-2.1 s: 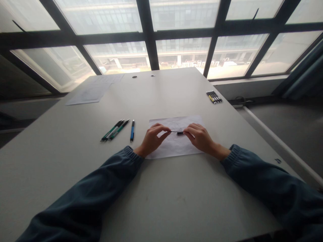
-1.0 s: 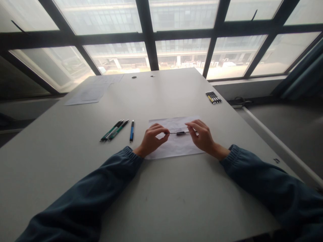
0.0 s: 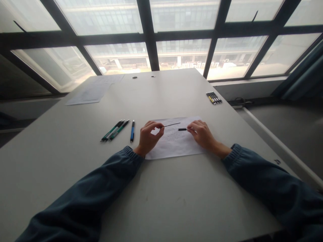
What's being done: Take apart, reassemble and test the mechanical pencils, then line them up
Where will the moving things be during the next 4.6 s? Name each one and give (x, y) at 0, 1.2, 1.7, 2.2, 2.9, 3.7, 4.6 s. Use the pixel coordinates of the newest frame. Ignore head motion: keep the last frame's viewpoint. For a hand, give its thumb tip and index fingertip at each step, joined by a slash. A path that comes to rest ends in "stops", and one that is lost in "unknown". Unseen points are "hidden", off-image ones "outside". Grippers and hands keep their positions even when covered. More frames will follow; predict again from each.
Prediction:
white mechanical pencil with black grip: (188, 129) (188, 127) (184, 130) (183, 131) (179, 130) stops
left hand: (163, 128)/(163, 128) (164, 129)/(165, 130) (168, 132)/(169, 132) (169, 133)/(169, 133) stops
right hand: (188, 130)/(187, 131) (188, 127)/(188, 128) (184, 132)/(184, 133) (184, 132)/(184, 133) (181, 132)/(182, 133) (181, 131)/(180, 133) (180, 133)/(179, 135)

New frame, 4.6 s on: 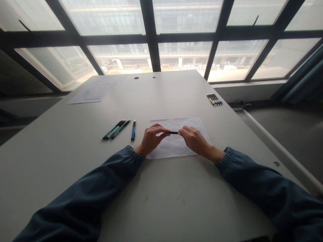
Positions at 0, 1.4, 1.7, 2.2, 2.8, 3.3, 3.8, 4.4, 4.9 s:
white mechanical pencil with black grip: (179, 133) (175, 122) (175, 123) (178, 127) (179, 131) stops
left hand: (171, 135)/(170, 132) (164, 126)/(162, 125) (164, 127)/(163, 125) (167, 129)/(166, 128) (170, 133)/(169, 129) (163, 126)/(163, 135) (168, 129)/(166, 134) (170, 133)/(168, 124) (167, 129)/(165, 136)
right hand: (180, 134)/(179, 136) (189, 124)/(188, 118) (188, 125)/(185, 121) (181, 131)/(182, 122) (182, 131)/(182, 133) stops

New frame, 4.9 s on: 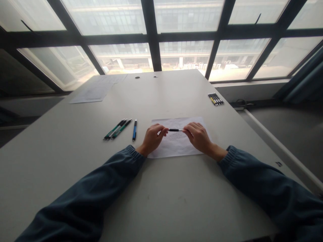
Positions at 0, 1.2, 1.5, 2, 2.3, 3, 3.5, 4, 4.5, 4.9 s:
white mechanical pencil with black grip: (180, 130) (180, 131) (181, 131) (189, 125) (200, 126) (203, 126) (197, 116) (189, 128) stops
scribbled white sheet of paper: (178, 139) (178, 139) (178, 139) (178, 139) (180, 137) (182, 136) (183, 137) (185, 140) stops
left hand: (169, 129)/(166, 135) (170, 131)/(168, 136) (169, 131)/(169, 132) (173, 136)/(173, 134) (174, 143)/(177, 145) (177, 150)/(186, 147) (178, 155)/(186, 151) (181, 158)/(191, 155) stops
right hand: (183, 131)/(184, 133) (183, 131)/(185, 134) (182, 132)/(185, 133) (197, 113)/(194, 118) (209, 108)/(205, 121) (206, 107)/(197, 114) (204, 109)/(193, 115) (177, 129)/(180, 133) stops

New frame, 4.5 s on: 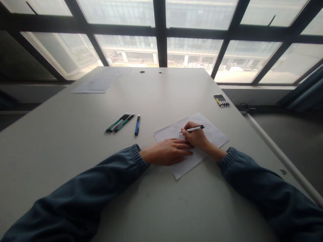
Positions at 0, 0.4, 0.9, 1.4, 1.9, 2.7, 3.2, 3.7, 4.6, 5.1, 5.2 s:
white mechanical pencil with black grip: (192, 129) (192, 130) (202, 125) (194, 129) (186, 124) (183, 121) (180, 121) (180, 123) (214, 102) stops
left hand: (184, 159)/(194, 157) (185, 159)/(194, 157) (184, 160)/(190, 157) (174, 129)/(175, 124) (173, 126)/(171, 126) (169, 123)/(167, 121) (167, 121)/(165, 119) (166, 120)/(165, 119) (166, 122)/(167, 118) (165, 122)/(167, 120) (166, 122)/(167, 121)
right hand: (182, 129)/(185, 132) (181, 130)/(184, 133) (190, 120)/(192, 123) (188, 128)/(189, 129) (203, 115)/(192, 122) (200, 117)/(194, 121) (193, 123)/(192, 122) (192, 126)/(191, 128) (220, 110)/(219, 111) stops

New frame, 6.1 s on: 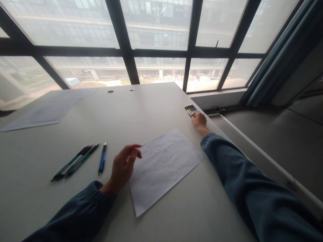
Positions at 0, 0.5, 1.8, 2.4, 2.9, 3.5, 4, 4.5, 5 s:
scribbled white sheet of paper: (163, 163) (163, 163) (163, 163) (162, 166) (145, 179) stops
white mechanical pencil with black grip and clip: (76, 162) (76, 162) (76, 162) (76, 162) (76, 162) (81, 155) (83, 152) (141, 156) (154, 148)
left hand: (136, 150)/(140, 147) (137, 151)/(140, 150) (139, 153)/(143, 153) (147, 166)/(149, 156) (89, 149)/(87, 150) (92, 152)/(86, 154) (94, 141)/(92, 142) (141, 147)/(138, 138) (144, 152)/(140, 149)
right hand: (193, 117)/(193, 119) (193, 117)/(193, 118) (193, 117)/(194, 119) (180, 129)/(181, 130) (176, 141)/(176, 142) (175, 142)/(176, 144) (175, 142)/(176, 143) (170, 144)/(168, 145) (171, 145)/(172, 144)

